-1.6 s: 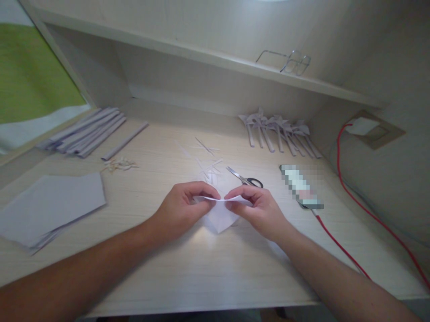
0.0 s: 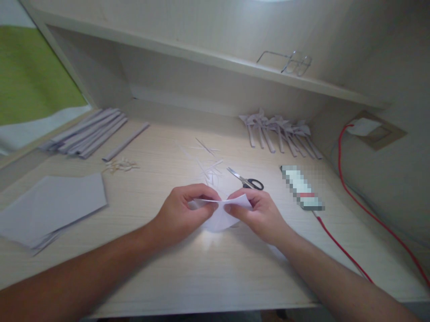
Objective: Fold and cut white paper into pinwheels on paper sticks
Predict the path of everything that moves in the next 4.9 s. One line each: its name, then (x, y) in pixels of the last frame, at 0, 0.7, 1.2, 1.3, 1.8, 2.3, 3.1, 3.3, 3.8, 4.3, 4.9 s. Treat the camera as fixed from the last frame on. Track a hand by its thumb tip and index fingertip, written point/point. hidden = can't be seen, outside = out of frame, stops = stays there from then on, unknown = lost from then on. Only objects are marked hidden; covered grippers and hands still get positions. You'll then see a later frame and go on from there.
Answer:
creased white paper square: (221, 209) (221, 210) (221, 210) (221, 210) (221, 208) (220, 201) (219, 197) (219, 197) (223, 197) (220, 215) (221, 210)
left hand: (217, 204)/(221, 204) (217, 205)/(221, 206) (217, 205)/(222, 205) (217, 204)/(221, 205) (217, 204)/(220, 203) (216, 196)/(216, 192) (214, 192)/(213, 187) (213, 191)/(213, 187) (215, 198)/(215, 195) (216, 208)/(218, 204) (215, 207)/(215, 214)
right hand: (226, 207)/(227, 209) (225, 207)/(226, 210) (225, 208)/(228, 211) (225, 208)/(228, 211) (225, 207)/(228, 210) (228, 202)/(228, 195) (232, 197)/(236, 189) (232, 196)/(237, 189) (236, 192)/(240, 191) (231, 202)/(233, 202) (246, 183)/(246, 181)

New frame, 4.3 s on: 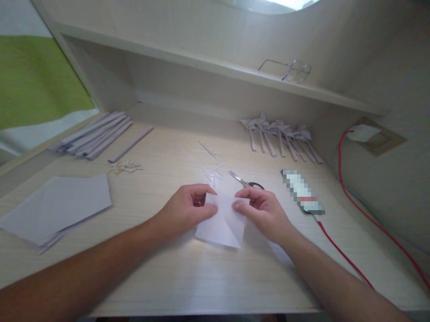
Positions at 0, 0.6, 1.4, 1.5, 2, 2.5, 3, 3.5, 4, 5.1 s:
creased white paper square: (222, 217) (223, 212) (210, 175) (211, 175) (204, 169) (199, 166) (198, 165) (198, 164) (201, 167) (201, 170)
black-handled scissors: (245, 184) (245, 184) (249, 183) (250, 182) (244, 179) (238, 194) (236, 201) (233, 204) (233, 205) (233, 208)
left hand: (218, 210)/(220, 206) (217, 209)/(217, 216) (211, 173)/(209, 174) (210, 173)/(208, 177) (205, 169)/(205, 173) (200, 167)/(199, 174) (201, 167)/(194, 181) (200, 166)/(194, 178) (204, 169)/(197, 180) (199, 174)/(191, 188)
right hand: (233, 204)/(235, 205) (247, 186)/(247, 185) (251, 188)/(253, 193) (250, 185)/(251, 188) (241, 190)/(246, 199) (237, 215)/(240, 214) (233, 222)/(239, 220) (232, 223)/(240, 222) (231, 229)/(240, 223) (231, 227)/(245, 226)

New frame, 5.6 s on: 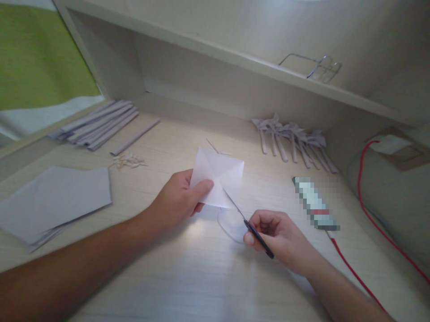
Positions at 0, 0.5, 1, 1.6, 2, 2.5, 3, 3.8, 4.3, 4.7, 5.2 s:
creased white paper square: (217, 178) (219, 180) (220, 182) (221, 184) (208, 165) (232, 213) (236, 203) (235, 194) (213, 163) (217, 166) (222, 171)
black-handled scissors: (246, 221) (245, 220) (245, 219) (244, 219) (252, 217) (272, 203) (277, 203) (277, 200) (252, 214) (249, 223) (247, 223)
left hand: (214, 183)/(205, 199) (215, 184)/(206, 199) (216, 187)/(207, 203) (218, 187)/(209, 201) (209, 172)/(202, 181) (229, 208)/(228, 211) (229, 209)/(224, 222) (232, 206)/(218, 226) (209, 174)/(200, 196) (212, 176)/(202, 198) (216, 181)/(205, 203)
right hand: (240, 242)/(252, 239) (238, 240)/(253, 240) (238, 241)/(253, 240) (237, 238)/(252, 239) (244, 235)/(258, 232) (247, 221)/(258, 219) (248, 214)/(258, 213) (248, 214)/(257, 211) (241, 235)/(247, 234) (238, 245)/(251, 243) (236, 247)/(253, 245)

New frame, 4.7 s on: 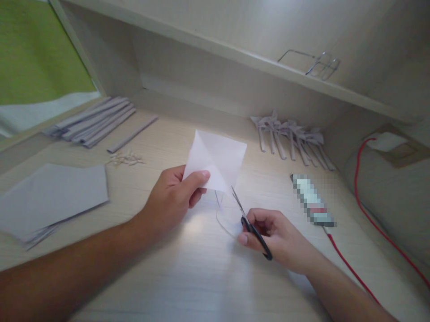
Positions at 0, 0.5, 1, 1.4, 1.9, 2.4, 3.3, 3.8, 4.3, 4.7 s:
creased white paper square: (216, 163) (220, 167) (219, 166) (224, 172) (224, 173) (225, 176) (227, 175) (209, 157) (234, 215) (243, 196)
black-handled scissors: (247, 220) (245, 220) (247, 218) (246, 219) (246, 218) (246, 217) (247, 217) (244, 224) (278, 194) (282, 195)
left hand: (210, 173)/(201, 195) (214, 177)/(203, 200) (213, 177)/(204, 198) (218, 182)/(203, 205) (219, 183)/(204, 206) (221, 186)/(205, 206) (220, 186)/(205, 207) (206, 164)/(202, 180) (223, 225)/(227, 222) (238, 213)/(234, 225)
right hand: (236, 242)/(249, 240) (235, 243)/(251, 241) (235, 239)/(255, 240) (234, 239)/(253, 239) (235, 238)/(255, 239) (235, 239)/(255, 239) (235, 237)/(254, 238) (235, 250)/(254, 244) (254, 211)/(262, 213) (256, 204)/(262, 212)

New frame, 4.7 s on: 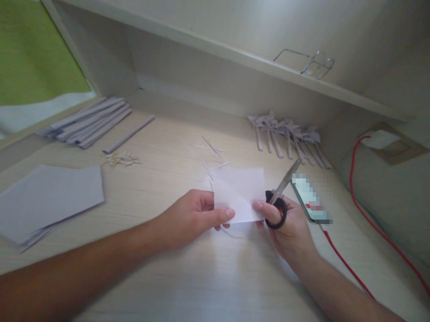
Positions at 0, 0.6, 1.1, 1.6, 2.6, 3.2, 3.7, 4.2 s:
creased white paper square: (239, 195) (216, 163) (215, 162) (216, 164) (221, 168) (221, 170) stops
black-handled scissors: (277, 193) (257, 198) (245, 216) (244, 217) (244, 215) stops
left hand: (235, 211)/(231, 223) (209, 173)/(200, 193) (208, 171)/(199, 190) (209, 171)/(200, 190) (211, 176)/(201, 198) stops
right hand: (252, 202)/(259, 210) (243, 213)/(246, 219) (235, 239)/(245, 236) (235, 238)/(249, 237) (234, 236)/(250, 236) stops

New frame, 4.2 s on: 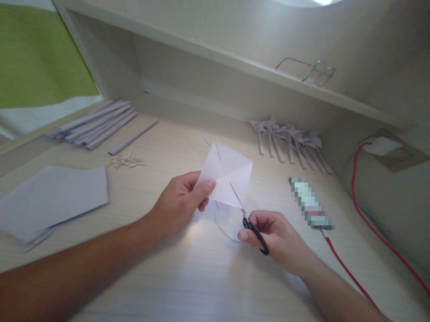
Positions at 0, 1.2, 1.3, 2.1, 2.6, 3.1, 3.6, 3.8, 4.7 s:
creased white paper square: (225, 175) (226, 177) (226, 177) (222, 176) (242, 206) (218, 168) stops
black-handled scissors: (246, 217) (246, 218) (246, 218) (275, 198) (279, 200) (260, 204) (247, 223) stops
left hand: (216, 181)/(206, 203) (217, 184)/(206, 205) (217, 184)/(206, 205) (211, 176)/(207, 188) (234, 211)/(225, 223) (211, 179)/(200, 197) stops
right hand: (235, 238)/(253, 239) (236, 240)/(254, 240) (236, 240)/(255, 240) (250, 217)/(258, 216) (252, 211)/(254, 211) (246, 217)/(249, 223) (237, 247)/(250, 243) stops

